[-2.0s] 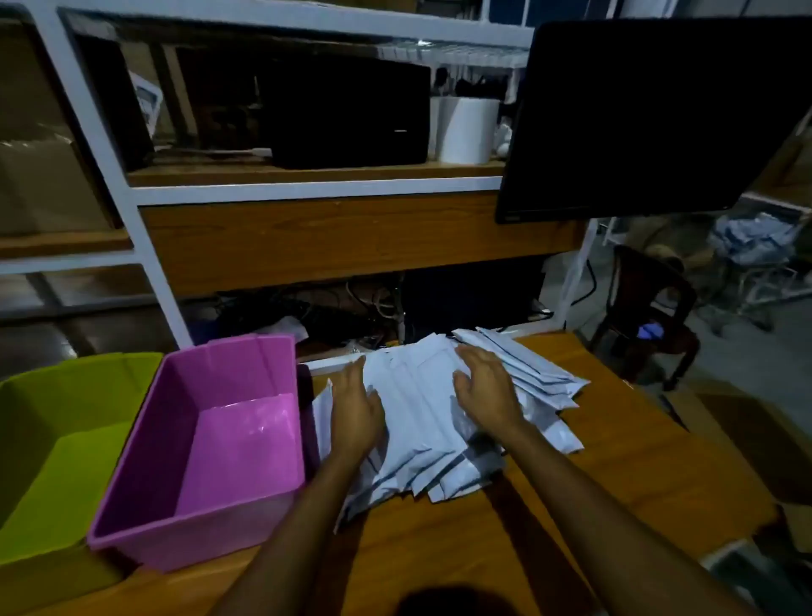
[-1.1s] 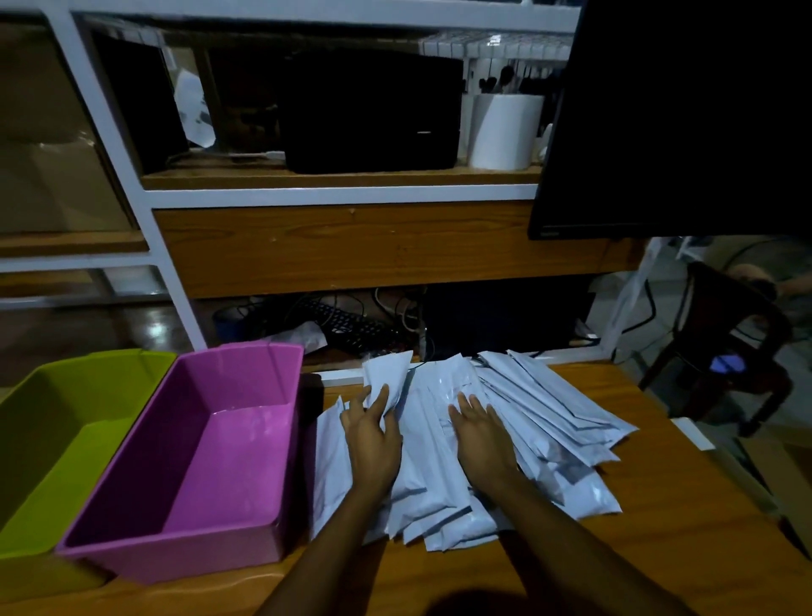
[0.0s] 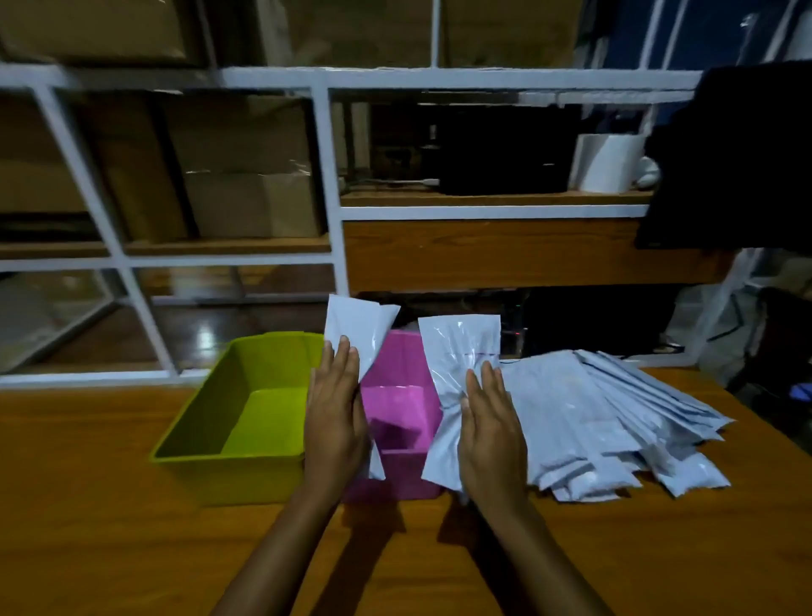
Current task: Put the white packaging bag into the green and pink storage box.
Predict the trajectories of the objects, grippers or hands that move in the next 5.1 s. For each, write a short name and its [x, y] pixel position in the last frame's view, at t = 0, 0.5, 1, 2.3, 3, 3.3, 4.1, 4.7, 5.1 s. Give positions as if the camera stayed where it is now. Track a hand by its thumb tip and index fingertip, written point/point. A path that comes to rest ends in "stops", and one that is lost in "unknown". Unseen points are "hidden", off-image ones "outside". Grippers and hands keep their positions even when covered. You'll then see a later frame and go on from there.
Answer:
white packaging bag: [357, 387] [213, 390] [240, 407] [249, 431] [248, 420] stops
white packaging bag: [458, 396] [309, 376] [280, 398] [297, 427] [291, 422] stops
left hand: [352, 388]/[355, 346] [207, 383]/[216, 354] [253, 408]/[251, 392] [252, 430]/[257, 402] [279, 432]/[276, 388] [385, 496]/[383, 441] [528, 393]/[514, 369] [540, 393]/[518, 377] [526, 391]/[514, 373]
right hand: [465, 404]/[471, 374] [323, 378]/[324, 356] [283, 400]/[287, 397] [285, 443]/[298, 402] [329, 443]/[354, 399] [467, 531]/[496, 474] [595, 399]/[601, 382] [559, 384]/[558, 366] [561, 398]/[555, 370]

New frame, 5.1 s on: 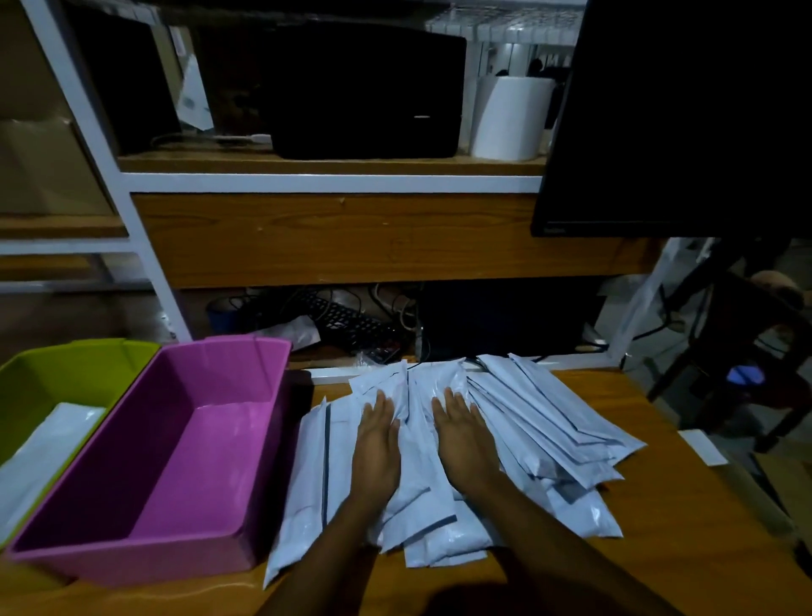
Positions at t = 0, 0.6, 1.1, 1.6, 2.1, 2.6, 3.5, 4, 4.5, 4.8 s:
white packaging bag: [384, 438] [340, 362] [175, 468] [103, 452] [185, 459] [193, 469] [183, 457] stops
white packaging bag: [447, 429] [461, 358] [315, 454] [187, 440] [240, 449] [242, 463] [235, 455] stops
left hand: [395, 420]/[387, 394] [350, 358]/[353, 319] [188, 464]/[192, 406] [116, 438]/[131, 399] [204, 449]/[204, 422] [191, 507]/[205, 428] [150, 420]/[143, 357] outside/[147, 603] [347, 522]/[338, 453] [404, 439]/[391, 395]
right hand: [440, 426]/[439, 389] [457, 363]/[463, 322] [312, 455]/[335, 397] [189, 433]/[190, 383] [226, 449]/[234, 428] [235, 517]/[244, 427] [170, 436]/[209, 365] outside [431, 561]/[469, 496] [483, 455]/[506, 412]

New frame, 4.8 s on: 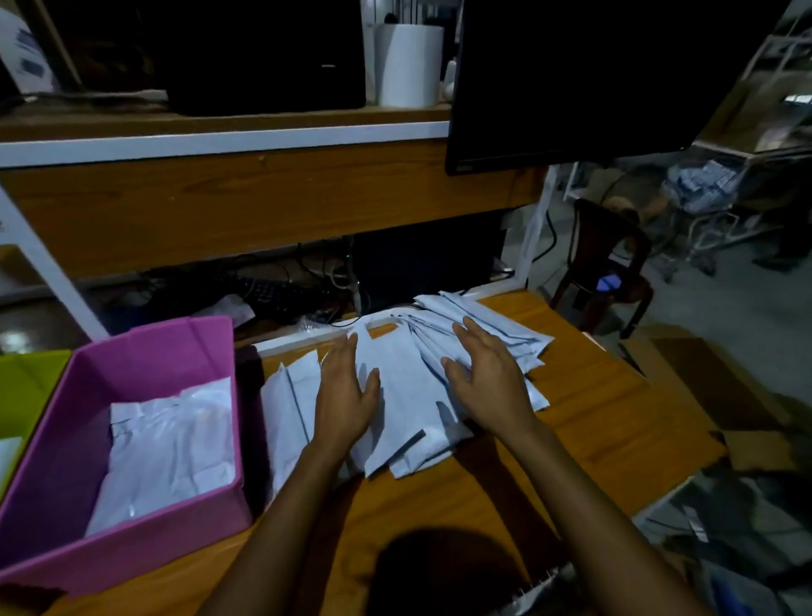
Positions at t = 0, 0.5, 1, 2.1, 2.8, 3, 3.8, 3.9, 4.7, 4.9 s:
white packaging bag: [381, 400] [378, 392] [381, 369] [350, 410] outside outside outside outside outside [3, 520]
white packaging bag: [492, 323] [488, 315] [484, 321] [460, 350] [203, 581] [20, 591] outside outside [53, 488] [69, 490]
left hand: [375, 369]/[353, 337] [391, 354]/[371, 339] [395, 336]/[374, 325] [374, 376]/[360, 339] outside outside outside outside unknown
right hand: [446, 358]/[456, 322] [479, 311]/[487, 311] [473, 318]/[478, 311] [453, 356]/[462, 326] [208, 576]/[231, 487] [52, 564]/[82, 480] outside outside unknown

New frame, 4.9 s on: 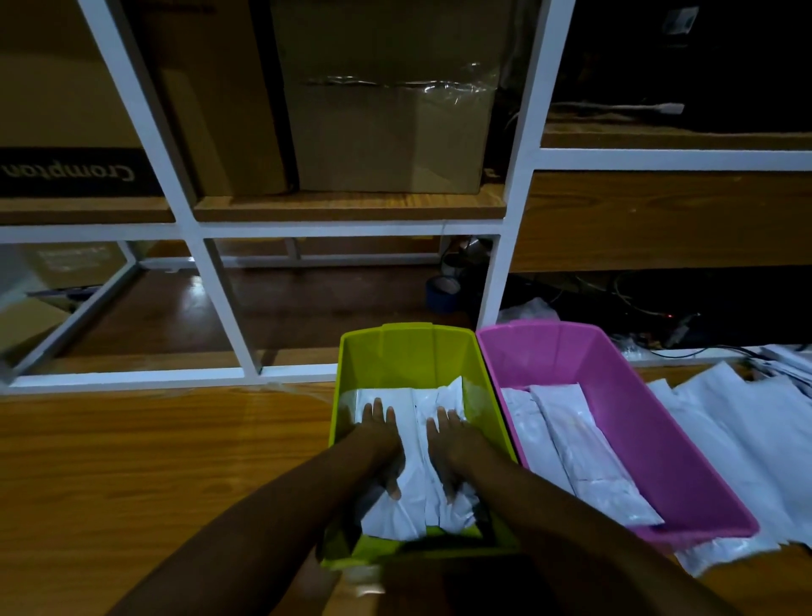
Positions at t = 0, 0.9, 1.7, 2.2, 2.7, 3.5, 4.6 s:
white packaging bag: [387, 460] [373, 433] stops
white packaging bag: [445, 453] [458, 439] stops
white packaging bag: hidden [771, 452] [771, 452] [771, 452] [772, 441] outside outside
left hand: [394, 459]/[381, 402] [615, 559]/[560, 449] outside outside/[780, 391] [798, 406]/[748, 402] outside/[795, 351] outside
right hand: [437, 419]/[438, 448] [665, 562]/[699, 462] outside outside outside outside outside

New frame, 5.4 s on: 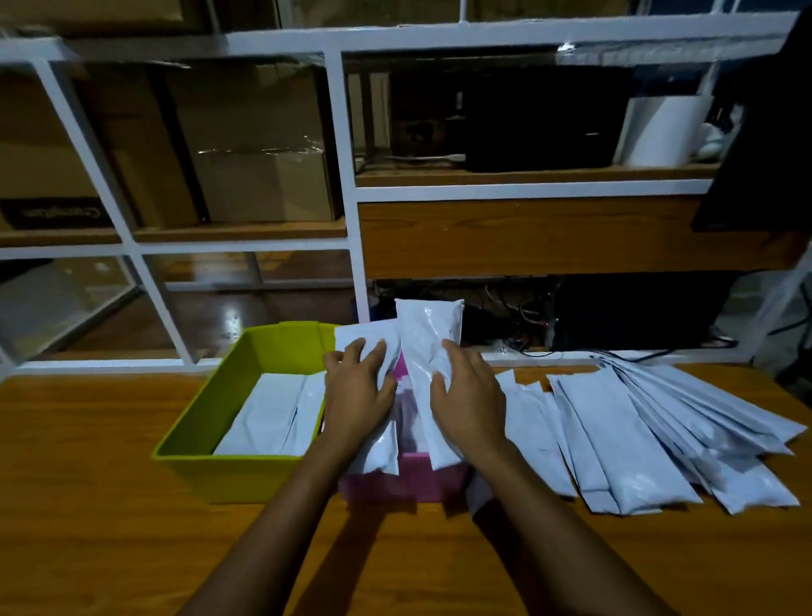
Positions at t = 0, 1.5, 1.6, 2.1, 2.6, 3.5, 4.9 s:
white packaging bag: [369, 394] [376, 417] [374, 412] [372, 404] stops
white packaging bag: [434, 378] [425, 411] [423, 407] stops
white packaging bag: [514, 432] [514, 432] [514, 432] [514, 432] [514, 432] [513, 437] [356, 425]
white packaging bag: [624, 438] [624, 438] [624, 438] [624, 438] [624, 438] [613, 434] [512, 442]
left hand: [388, 374]/[379, 348] [378, 405]/[379, 391] [385, 404]/[384, 374] [459, 450]/[450, 407] [547, 465]/[523, 431] [549, 427]/[518, 402] [372, 420]/[375, 369]
right hand: [437, 370]/[448, 336] [417, 437]/[411, 370] [411, 419]/[414, 357] [512, 465]/[539, 404] [623, 484]/[641, 439] [593, 464]/[593, 442] [487, 436]/[514, 392]

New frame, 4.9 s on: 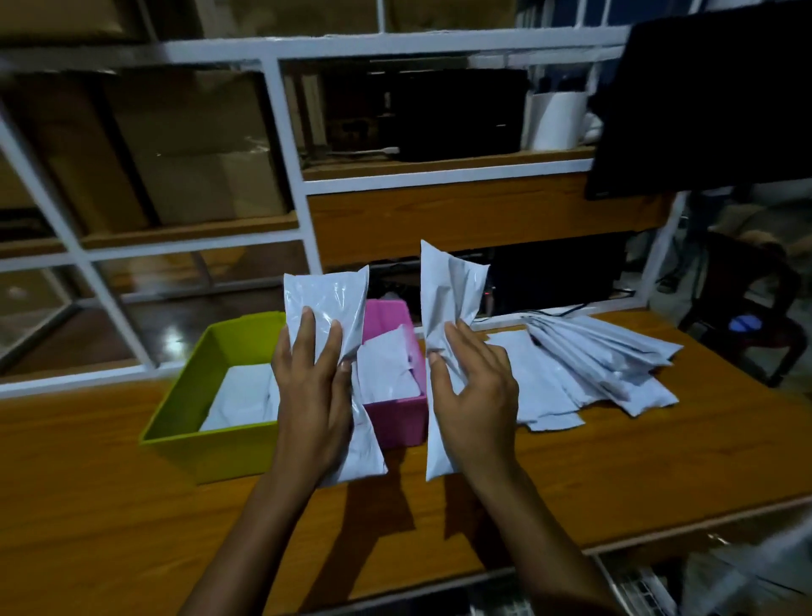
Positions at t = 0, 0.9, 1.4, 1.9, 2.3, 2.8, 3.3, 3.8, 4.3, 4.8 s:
white packaging bag: [330, 371] [236, 394] [245, 423] [246, 423] [245, 414] [231, 393] stops
white packaging bag: [450, 356] [264, 376] [285, 399] [281, 405] [278, 399] [278, 382] [278, 382] [278, 382] [278, 382] hidden
left hand: [344, 357]/[341, 321] [233, 375]/[234, 352] [236, 426]/[249, 375] [251, 402]/[238, 383] [236, 408]/[239, 377] [257, 349]/[236, 309] [404, 451]/[386, 400] [496, 380]/[477, 347] [487, 354]/[464, 342] [488, 358]/[462, 349]
right hand: [433, 356]/[449, 322] [259, 365]/[263, 367] [285, 411]/[275, 370] [271, 412]/[271, 375] [274, 426]/[268, 373] [264, 362]/[284, 313] [434, 458]/[472, 399] [536, 396]/[561, 360] [567, 325]/[579, 305] [581, 331]/[588, 335]

